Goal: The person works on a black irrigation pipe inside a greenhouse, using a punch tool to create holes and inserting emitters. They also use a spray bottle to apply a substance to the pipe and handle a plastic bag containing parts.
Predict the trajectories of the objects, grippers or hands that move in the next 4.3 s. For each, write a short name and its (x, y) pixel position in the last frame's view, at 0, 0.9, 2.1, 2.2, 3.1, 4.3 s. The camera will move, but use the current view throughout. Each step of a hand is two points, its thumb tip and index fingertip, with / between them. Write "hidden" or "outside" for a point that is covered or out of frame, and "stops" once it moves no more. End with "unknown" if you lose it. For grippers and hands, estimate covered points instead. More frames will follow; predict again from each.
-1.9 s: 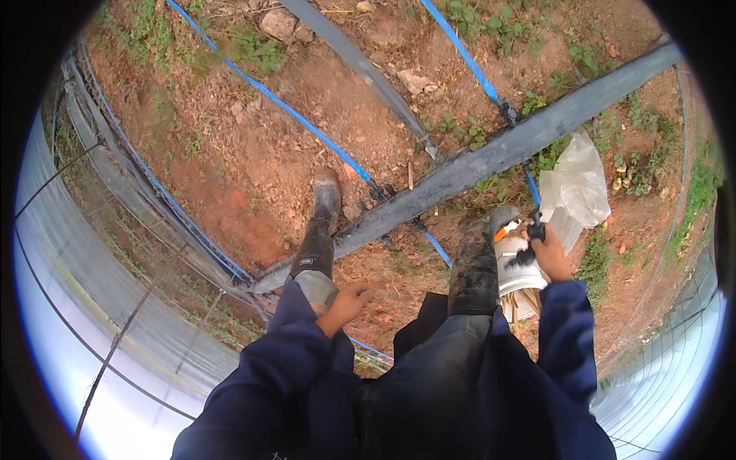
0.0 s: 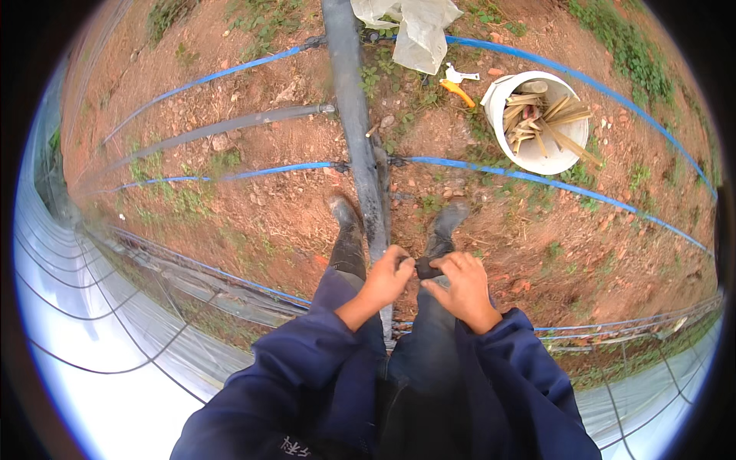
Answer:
black plastic valve connector: (425, 268) (346, 252) (385, 275) (381, 272) (384, 282) (399, 221)
left hand: (411, 258)/(409, 258) (331, 252)/(345, 247) (379, 275)/(381, 262) (377, 280)/(382, 260) (375, 287)/(378, 276) (391, 210)/(385, 207)
right hand: (431, 282)/(436, 263) (343, 260)/(351, 250) (386, 262)/(388, 278) (387, 262)/(390, 276) (390, 274)/(397, 279) (394, 228)/(405, 216)

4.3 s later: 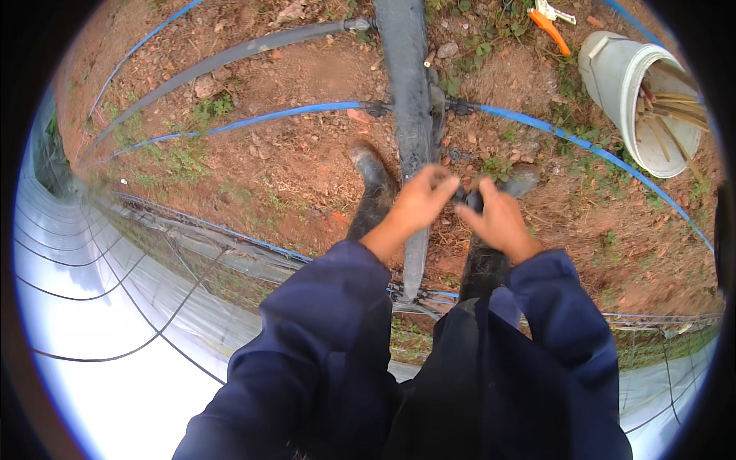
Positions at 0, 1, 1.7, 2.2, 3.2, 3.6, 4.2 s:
black plastic valve connector: (466, 198) (433, 123) (424, 126) (420, 122) (410, 120) stops
wide black irrigation pipe: (412, 98) (410, 98) (402, 93) (405, 97) (395, 97) stops
left hand: (456, 182)/(443, 173) (425, 136)/(400, 132) (414, 137)/(406, 136) (415, 136)/(406, 130) (402, 125)/(396, 135) (400, 125)/(396, 135) (405, 130)/(396, 134)
right hand: (459, 210)/(475, 191) (432, 134)/(438, 114) (418, 107)/(415, 121) (419, 124)/(424, 115) (411, 124)/(416, 112) (412, 106)/(412, 118) (417, 127)/(420, 117)

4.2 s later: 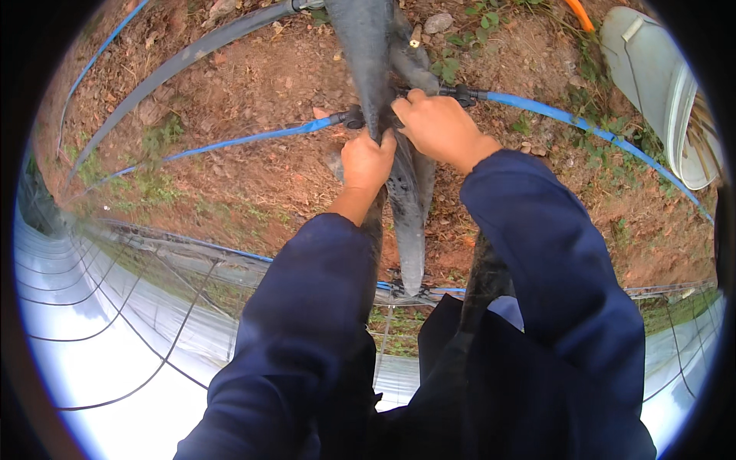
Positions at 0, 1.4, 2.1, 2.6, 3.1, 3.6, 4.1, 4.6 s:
black plastic valve connector: (397, 117) (431, 120) (437, 120) (439, 122) (430, 116) (423, 115) (429, 106) (435, 113)
wide black irrigation pipe: (374, 92) (388, 98) (387, 90) (390, 90) (385, 89) (391, 93) (391, 84) (391, 82)
left hand: (390, 131)/(378, 135) (403, 151)/(372, 130) (412, 142)/(414, 104) (419, 108)/(424, 92) (407, 116)/(410, 106) (408, 111)/(411, 103) (413, 112)/(418, 105) (417, 113)/(422, 102)
right hand: (406, 127)/(408, 115) (436, 136)/(429, 106) (426, 136)/(437, 107) (435, 130)/(439, 109) (416, 124)/(433, 123) (420, 123)/(427, 118) (416, 121)/(433, 113) (445, 128)/(441, 109)

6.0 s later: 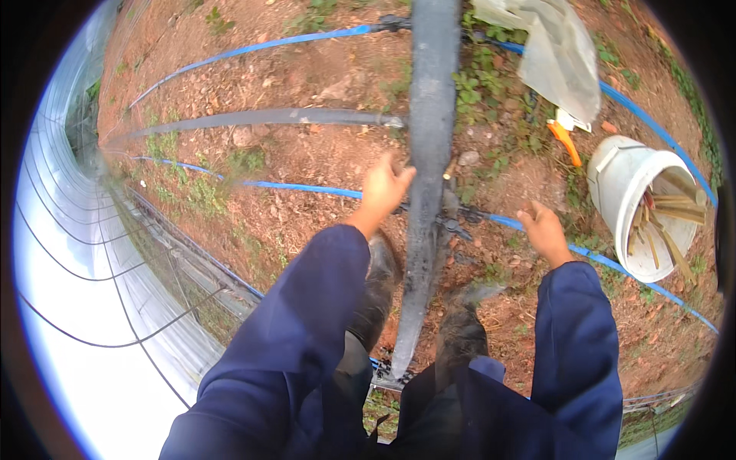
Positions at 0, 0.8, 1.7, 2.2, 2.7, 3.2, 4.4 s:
black plastic valve connector: hidden (532, 105) (532, 105) (532, 105) (536, 100) (577, 147) (541, 137)
wide black irrigation pipe: (428, 172) (426, 162) (445, 104) (441, 117) (438, 81) stops
left hand: (413, 173)/(399, 155) (438, 150)/(403, 119) (443, 153)/(415, 124) (427, 137)/(415, 123) (490, 121)/(487, 115) (505, 130)/(504, 128) (521, 159)/(527, 133)
right hand: (520, 215)/(523, 207) (532, 234)/(534, 226) (556, 133)/(574, 119) (566, 144)/(571, 127) (536, 103)/(548, 98) (569, 142)/(586, 131) (557, 141)/(542, 138)

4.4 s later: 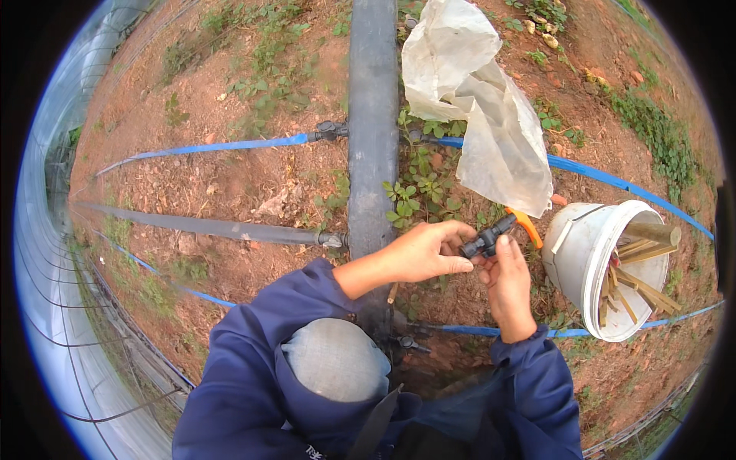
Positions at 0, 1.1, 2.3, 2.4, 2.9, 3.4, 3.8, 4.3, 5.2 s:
translucent plastic bag: (481, 106) (481, 106) (481, 106) (481, 106) (481, 106) (481, 106) (481, 106) (519, 74) (500, 90)
black plastic valve connector: (488, 238) (469, 254) (472, 255) (470, 254) (461, 261) (458, 266) (437, 251) (463, 94) (418, 131)
wide black irrigation pipe: (373, 201) (373, 201) (373, 201) (373, 201) (373, 201) (373, 201) (373, 201) (373, 201) (368, 169)
left hand: (468, 266)/(471, 236) (456, 256)/(453, 247) (458, 257)/(467, 229) (450, 258)/(464, 235) (446, 244)/(443, 240) (453, 241)/(450, 244) (433, 212)/(425, 215) (407, 149)/(374, 104) (399, 144)/(365, 100)
right hand: (506, 237)/(489, 237) (470, 271)/(476, 244) (481, 258)/(475, 251) (479, 259)/(474, 253) (455, 273)/(468, 249) (449, 280)/(464, 253) (430, 262)/(440, 231) (451, 97)/(461, 92) (418, 135)/(427, 127)

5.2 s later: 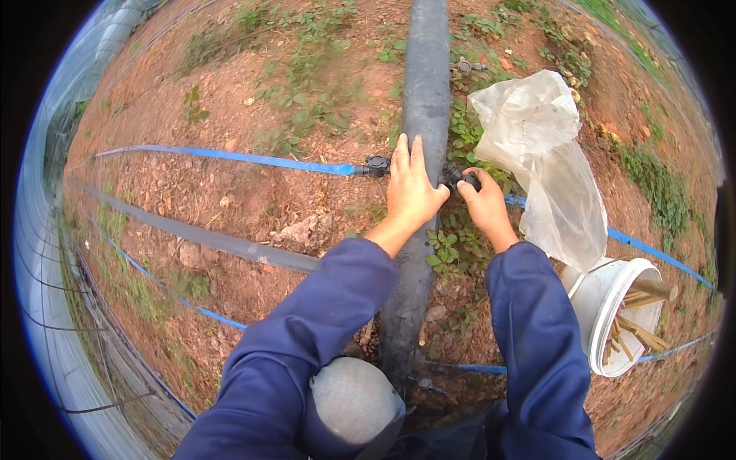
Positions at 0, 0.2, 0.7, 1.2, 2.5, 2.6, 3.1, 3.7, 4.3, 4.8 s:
black plastic valve connector: (461, 178) (456, 177) (443, 174) (450, 179) (438, 177) (440, 177) (440, 175) (455, 175) stops
left hand: (440, 188)/(414, 138) (437, 187)/(409, 137) (436, 187)/(410, 137) (435, 183)/(413, 140) (428, 185)/(408, 141) (429, 187)/(408, 142) (433, 199)/(425, 148) (435, 198)/(436, 160) (441, 179)/(446, 163) (438, 180)/(442, 169)
right hand: (460, 182)/(466, 174) (458, 184)/(464, 164) (449, 176)/(451, 165) (448, 163)/(446, 179) (436, 165)/(436, 171) (441, 160)/(437, 173) (445, 186)/(449, 164) (456, 177)/(463, 164) (463, 182)/(460, 158) (457, 188)/(460, 158)

